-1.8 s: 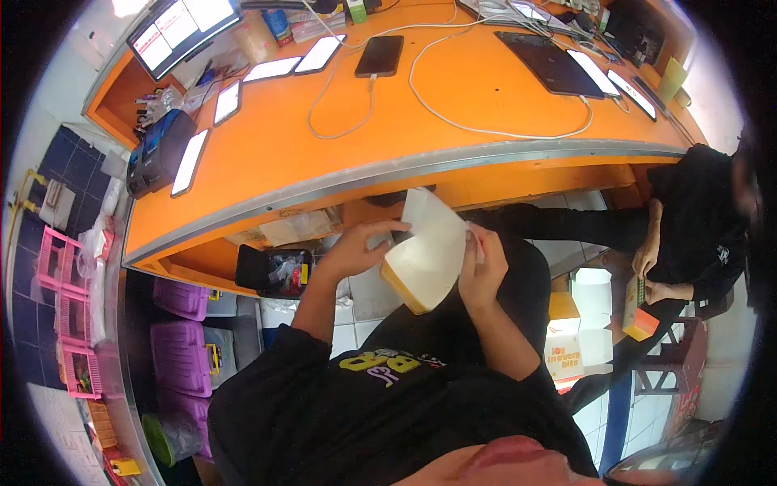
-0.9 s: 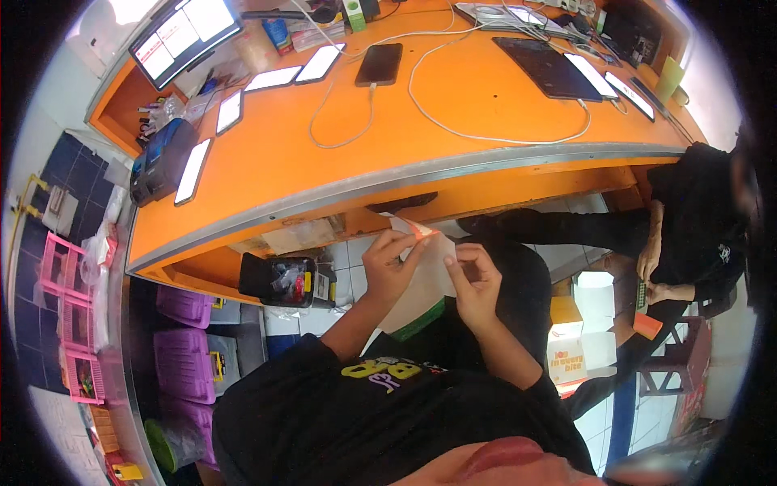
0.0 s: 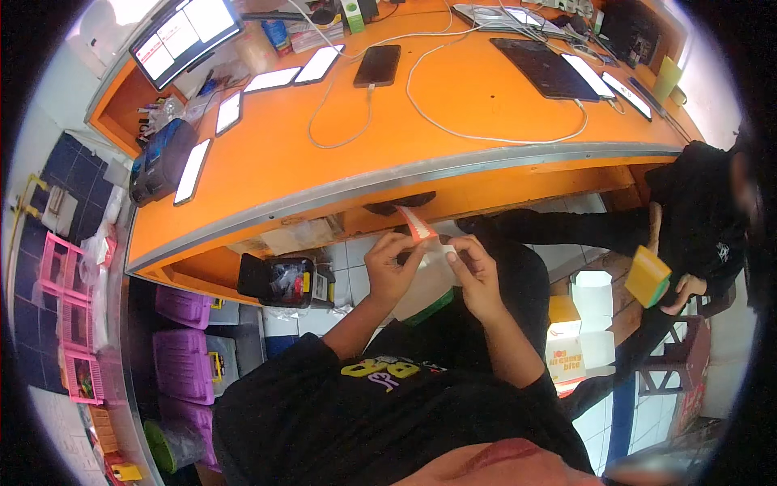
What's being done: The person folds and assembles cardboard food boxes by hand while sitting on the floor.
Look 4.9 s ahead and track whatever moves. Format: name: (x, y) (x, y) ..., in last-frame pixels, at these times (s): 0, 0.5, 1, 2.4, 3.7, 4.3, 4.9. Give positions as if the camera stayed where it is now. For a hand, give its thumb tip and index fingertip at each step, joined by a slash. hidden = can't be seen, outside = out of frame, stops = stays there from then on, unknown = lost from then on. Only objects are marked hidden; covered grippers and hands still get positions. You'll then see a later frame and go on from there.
printed cardboard food box: (427, 270) (437, 285) (443, 292) (406, 233) (415, 247) (451, 230) (452, 229)
left hand: (424, 245)/(420, 241) (437, 261)/(432, 258) (442, 263)/(438, 261) (433, 251)/(430, 245) (400, 228)/(388, 227) (417, 255)/(405, 247) (420, 264)/(427, 259)
right hand: (449, 255)/(447, 249) (465, 243)/(472, 244) (468, 244)/(474, 243) (406, 286)/(432, 245) (445, 254)/(446, 246) (433, 271)/(436, 262) (432, 276)/(430, 266)

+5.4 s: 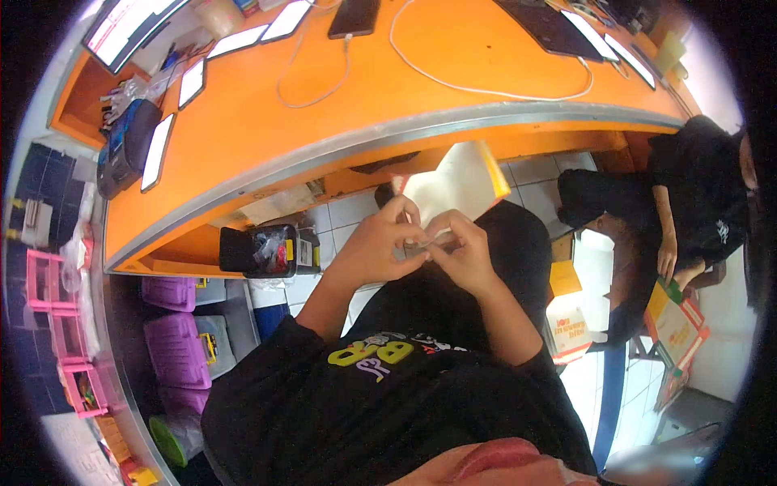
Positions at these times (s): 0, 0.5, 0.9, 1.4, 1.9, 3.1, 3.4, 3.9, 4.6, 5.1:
printed cardboard food box: (452, 188) (409, 248) (418, 259) (447, 219) (452, 289) (560, 304) (555, 308) (557, 312) (572, 304) (572, 304)
left hand: (426, 258)/(427, 242) (411, 212)/(381, 173) (417, 225)/(407, 205) (420, 243)/(420, 192) (430, 262)/(444, 256) (449, 246)/(469, 265) (448, 245)/(467, 263) (447, 246)/(466, 264) (452, 245)/(472, 265) (457, 243)/(474, 262)
right hand: (429, 241)/(432, 228) (466, 228)/(465, 207) (446, 229)/(449, 233) (480, 223)/(490, 214) (467, 301)/(478, 287) (545, 304)/(577, 276) (528, 313)/(571, 297) (559, 304)/(576, 294) (569, 267)/(590, 257) (611, 270)/(614, 271)

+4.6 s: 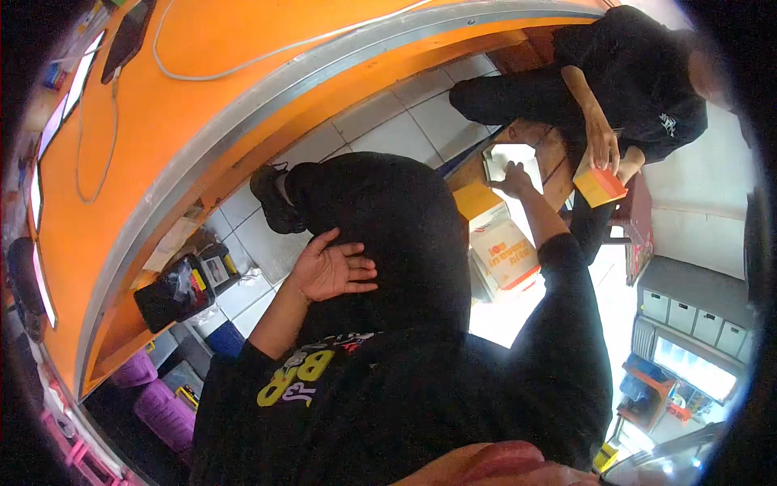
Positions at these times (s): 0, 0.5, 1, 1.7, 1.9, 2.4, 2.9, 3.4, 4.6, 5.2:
printed cardboard food box: (515, 182) (522, 182) (525, 186) (519, 186) (519, 179) (519, 180) (531, 188) (361, 220) (250, 213) (252, 224)
left hand: (333, 229)/(360, 248) (338, 224)/(361, 244) (331, 229)/(352, 247) (332, 232)/(354, 247) (331, 230)/(353, 247) (334, 229)/(358, 245) (337, 230)/(362, 246) (371, 281)/(348, 265) (227, 253)/(229, 236) (253, 273)/(250, 252)
right hand: (489, 186)/(512, 169) (540, 183)/(544, 183) (547, 191)/(544, 183) (547, 185)/(544, 162) (542, 181)/(542, 154) (549, 176)/(552, 166) (570, 184)/(574, 178) (385, 271)/(370, 265) (256, 269)/(237, 259) (263, 257)/(250, 241)

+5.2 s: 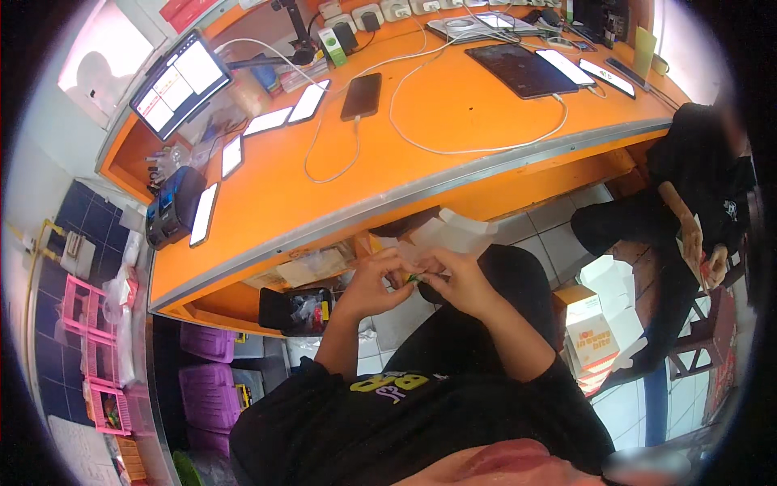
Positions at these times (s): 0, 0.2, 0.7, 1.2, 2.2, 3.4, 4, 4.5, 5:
printed cardboard food box: (437, 243) (409, 256) (412, 276) (421, 286) (411, 262) (431, 251) (416, 260) (406, 261) (439, 267)
left hand: (413, 286)/(418, 271) (404, 268)/(400, 248) (406, 254)/(415, 252) (414, 257)/(406, 257) (426, 258)/(424, 255) (450, 266)/(447, 254) (433, 256)/(437, 251) (426, 257)/(427, 249) (445, 300)/(448, 283)
right hand: (425, 278)/(424, 261) (446, 248)/(450, 235) (416, 277)/(423, 237) (443, 254)/(441, 247) (432, 272)/(432, 252) (465, 237)/(467, 235) (445, 255)/(448, 252) (435, 262)/(431, 251) (487, 221)/(477, 241)

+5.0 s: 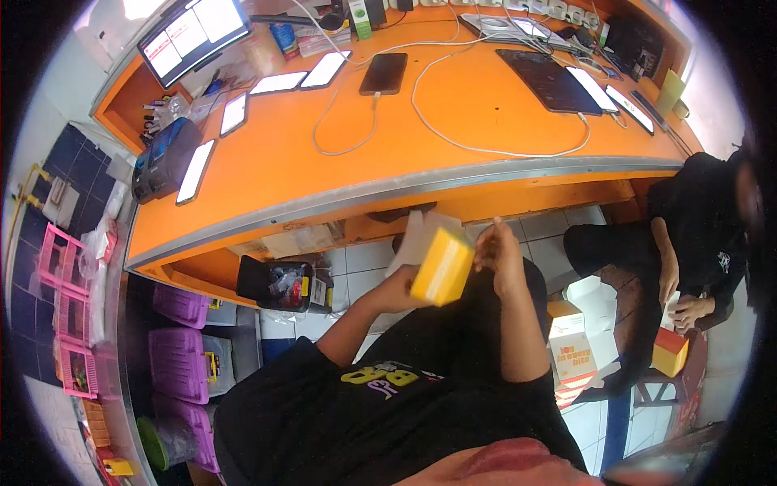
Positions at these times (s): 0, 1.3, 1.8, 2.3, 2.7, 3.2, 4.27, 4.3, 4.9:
printed cardboard food box: (433, 261) (405, 255) (409, 258) (387, 265) (386, 261) (427, 266) (414, 277) (414, 276) (409, 269)
left hand: (435, 295)/(440, 278) (413, 247)/(410, 243) (428, 254)/(431, 246) (425, 257)/(428, 247) (415, 251)/(416, 242) (447, 296)/(443, 284) (414, 247)/(403, 249) (414, 247)/(403, 249) (419, 248)/(409, 253)
right hand: (492, 223)/(478, 241) (446, 249)/(448, 247) (442, 252)/(447, 251) (443, 249)/(449, 249) (424, 271)/(429, 252) (448, 248)/(449, 238) (438, 252)/(437, 251) (438, 252)/(437, 251) (440, 252)/(443, 249)

